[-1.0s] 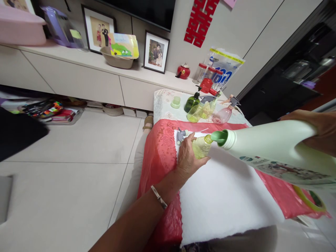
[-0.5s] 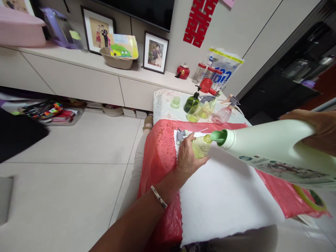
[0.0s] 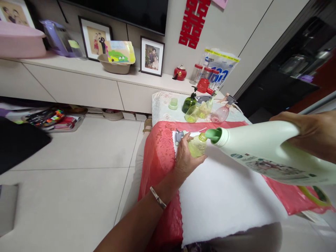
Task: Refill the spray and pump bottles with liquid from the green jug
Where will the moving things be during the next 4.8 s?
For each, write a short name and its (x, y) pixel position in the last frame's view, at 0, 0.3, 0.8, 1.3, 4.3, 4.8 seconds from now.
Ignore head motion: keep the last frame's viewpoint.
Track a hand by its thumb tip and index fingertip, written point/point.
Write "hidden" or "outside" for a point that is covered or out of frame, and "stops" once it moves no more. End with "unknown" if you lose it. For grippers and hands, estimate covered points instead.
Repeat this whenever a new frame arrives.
large pale green detergent jug: (274, 151) (279, 149) (271, 134) (252, 137) (299, 143) (299, 143)
gray and pale green trigger spray head: (179, 137) (179, 137) (179, 137) (179, 137) hidden (218, 134)
left hand: (204, 156)/(190, 133) (204, 155)/(194, 136) (187, 140)/(189, 136) (179, 137)/(179, 135) (219, 127)/(212, 129) (220, 134)/(226, 140)
right hand: (284, 146)/(274, 126) (295, 140)/(281, 128) (284, 139)/(281, 135) (262, 143)/(261, 137) (314, 159)/(310, 146) (313, 160)/(311, 147)

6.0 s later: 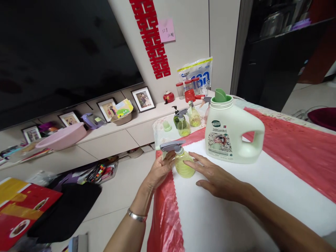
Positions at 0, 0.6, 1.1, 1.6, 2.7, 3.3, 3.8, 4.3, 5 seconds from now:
ribbed yellow spray bottle: (185, 164) (192, 167) (208, 176) (209, 178) (207, 179) (208, 180) (209, 181) (213, 182) (212, 183)
gray and pale green trigger spray head: (173, 146) (177, 147) (198, 156) (203, 157) (202, 155) (204, 154) (204, 156) stops
left hand: (173, 165)/(176, 150) (204, 177)/(191, 156) (222, 190)/(203, 162) (222, 190)/(203, 163) (215, 186)/(199, 162) (212, 175)/(204, 158) (214, 170)/(201, 160) (205, 167)/(202, 159) (212, 167)/(201, 162)
right hand: (201, 182)/(184, 161) (208, 170)/(196, 158) (209, 165)/(198, 155) (209, 169)/(199, 158) (206, 168)/(202, 161) (206, 169)/(204, 161) (209, 167)/(204, 160) (211, 168)/(204, 162) (209, 170)/(202, 162)

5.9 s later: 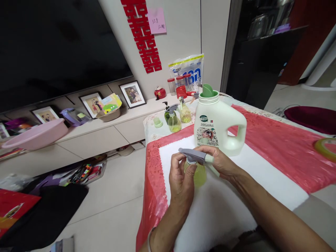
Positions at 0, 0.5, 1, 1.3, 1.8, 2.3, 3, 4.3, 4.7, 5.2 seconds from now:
gray and pale green trigger spray head: (194, 155) (191, 157) (189, 155) (190, 154) (191, 154) (191, 154) (192, 153) (203, 139) (203, 140) (203, 141)
left hand: (195, 161)/(190, 156) (190, 160)/(188, 156) (193, 162)/(193, 155) (190, 159)/(190, 150) (187, 160)/(187, 152) (187, 158)/(187, 153) (189, 160)/(187, 154) (206, 189)/(202, 164) (210, 188)/(203, 169) (211, 187)/(199, 163)
right hand: (197, 161)/(192, 156) (198, 162)/(189, 155) (195, 165)/(191, 155) (196, 167)/(190, 154) (196, 166)/(190, 154) (197, 164)/(186, 154) (197, 163)/(186, 153) (210, 152)/(198, 149) (208, 153)/(197, 153) (207, 154)/(197, 152)

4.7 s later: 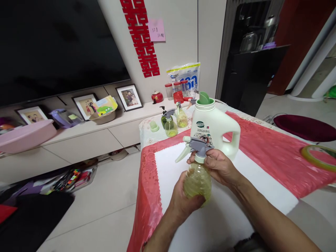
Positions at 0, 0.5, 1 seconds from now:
ribbed yellow spray bottle: (197, 183) (196, 181) (187, 174)
gray and pale green trigger spray head: (200, 146) (199, 147) (188, 143)
left hand: (206, 195)/(199, 175) (207, 194)/(195, 169) (201, 182)/(174, 161)
right hand: (205, 159)/(193, 159) (203, 160)/(193, 158) (186, 185)/(181, 153)

